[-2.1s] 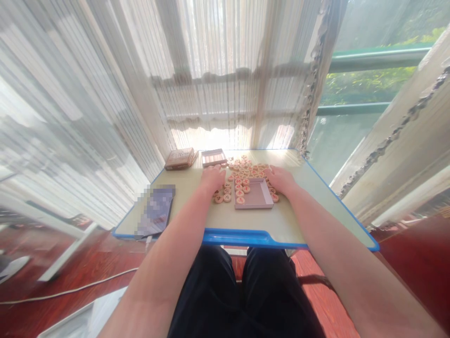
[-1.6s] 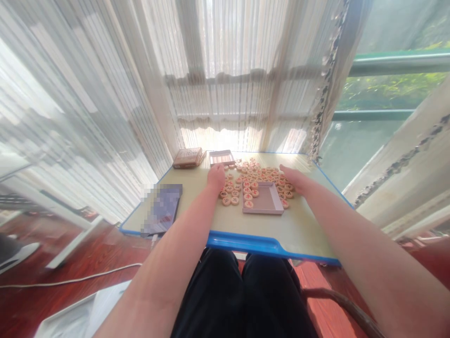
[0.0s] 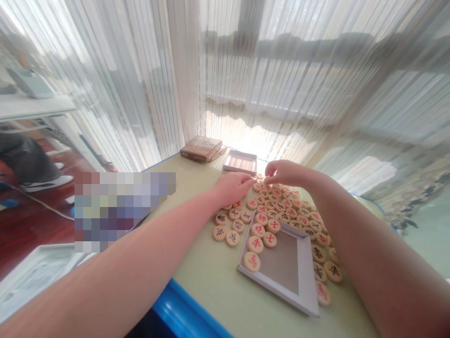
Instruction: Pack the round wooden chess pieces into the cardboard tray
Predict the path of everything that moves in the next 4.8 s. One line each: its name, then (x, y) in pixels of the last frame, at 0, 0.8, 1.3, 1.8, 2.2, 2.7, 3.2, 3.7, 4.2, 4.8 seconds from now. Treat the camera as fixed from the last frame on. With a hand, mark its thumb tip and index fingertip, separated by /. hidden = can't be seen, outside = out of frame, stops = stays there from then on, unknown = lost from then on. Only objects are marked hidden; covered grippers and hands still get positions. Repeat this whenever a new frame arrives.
left hand: (255, 180)/(255, 182) (253, 179)/(253, 179) (254, 180)/(253, 180) (253, 180)/(253, 181) (253, 181)/(253, 181) (252, 181)/(252, 182) (251, 179)/(250, 182) (246, 177)/(249, 182) (240, 177)/(248, 178) (240, 178)/(247, 180)
right hand: (266, 183)/(266, 179) (266, 187)/(262, 179) (268, 183)/(263, 175) (268, 183)/(263, 177) (269, 182)/(263, 179) (267, 180)/(262, 177) (261, 181)/(258, 178) (270, 194)/(265, 185) (264, 197)/(262, 189) (260, 193)/(263, 192)

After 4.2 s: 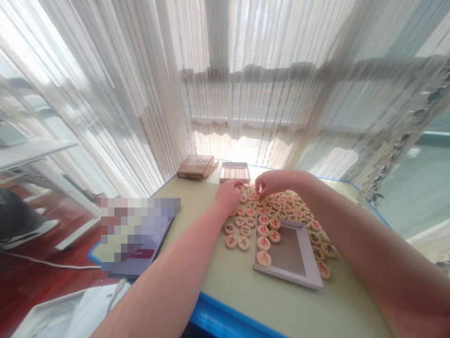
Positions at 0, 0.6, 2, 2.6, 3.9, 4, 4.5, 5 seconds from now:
left hand: (237, 187)/(244, 186) (237, 188)/(243, 187) (239, 189)/(245, 188) (241, 188)/(245, 189) (244, 189)/(247, 192) stops
right hand: (261, 200)/(258, 192) (257, 197)/(260, 195) (268, 183)/(263, 177) (292, 233)/(284, 227) (280, 241)/(280, 244) (278, 240)/(278, 242) stops

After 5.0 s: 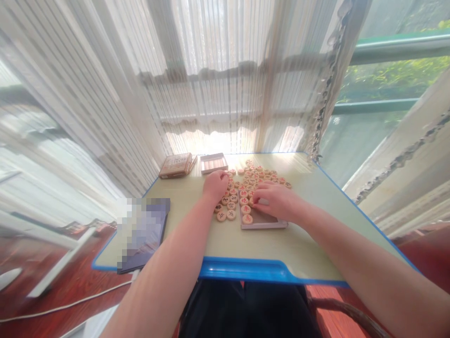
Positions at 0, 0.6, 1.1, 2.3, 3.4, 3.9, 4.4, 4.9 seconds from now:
round wooden chess piece with red character: hidden hidden hidden hidden (267, 190) (268, 195) (267, 200) (263, 206)
left hand: (226, 176)/(228, 178) (226, 176)/(229, 178) (226, 176)/(229, 178) (218, 164)/(225, 174) (233, 172)/(230, 186) (234, 174)/(230, 187) stops
right hand: (254, 203)/(256, 206) (253, 203)/(255, 204) (255, 197)/(257, 197) (272, 180)/(263, 182) (268, 191)/(269, 191) (267, 195)/(268, 195) (269, 202)/(267, 200) (268, 210)/(265, 207)

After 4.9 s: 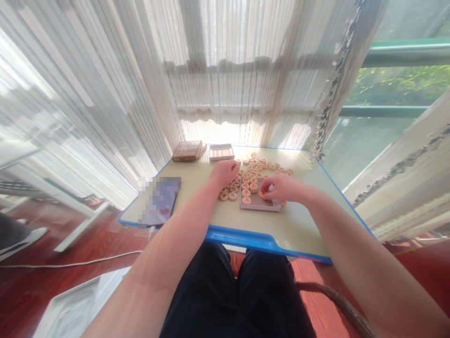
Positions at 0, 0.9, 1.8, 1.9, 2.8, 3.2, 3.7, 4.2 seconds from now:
left hand: (240, 165)/(235, 174) (240, 176)/(242, 179) (241, 176)/(242, 179) (241, 176)/(241, 179) (241, 176)/(242, 179) (241, 175)/(241, 179) (233, 163)/(235, 166) (236, 164)/(236, 169)
right hand: (266, 196)/(264, 194) (265, 199)/(262, 198) (261, 198)/(257, 198) (261, 198)/(257, 198) (260, 197)/(257, 198) (259, 196)/(257, 197) (277, 169)/(278, 164) (270, 167)/(267, 165)

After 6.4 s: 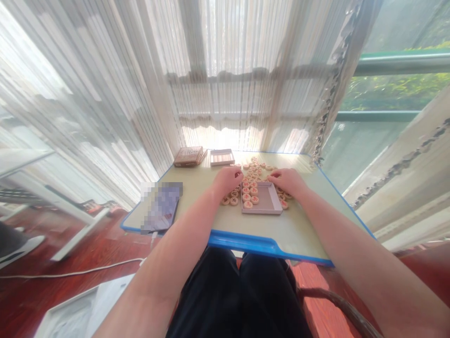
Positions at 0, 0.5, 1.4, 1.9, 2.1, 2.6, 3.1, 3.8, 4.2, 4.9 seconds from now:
right hand: (269, 177)/(270, 178) (271, 176)/(271, 176) (265, 193)/(264, 192) (262, 199)/(260, 199) (260, 200)/(259, 201) (257, 199)/(257, 199) (264, 198)/(270, 201) (260, 201)/(268, 203) (266, 179)/(262, 171) (269, 176)/(265, 177)

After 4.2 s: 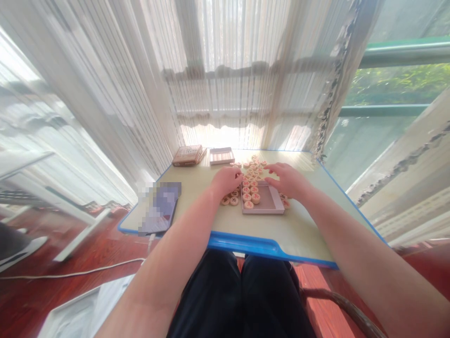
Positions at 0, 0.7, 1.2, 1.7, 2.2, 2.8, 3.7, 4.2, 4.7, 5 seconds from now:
round wooden chess piece with red character: hidden hidden (272, 177) (263, 183) (261, 191) (264, 205) (261, 207) (258, 207) stops
left hand: (241, 176)/(239, 181) (239, 175)/(238, 181) (237, 176)/(239, 180) (238, 177)/(240, 180) (237, 176)/(239, 180) (237, 176)/(239, 180) (223, 165)/(231, 165) (224, 165)/(233, 166) stops
right hand: (266, 179)/(263, 170) (270, 175)/(266, 176) (273, 177)/(272, 177) (264, 187)/(260, 180) (264, 195)/(261, 191) (267, 207)/(265, 205) (267, 205)/(266, 206) (264, 207)/(264, 206) stops

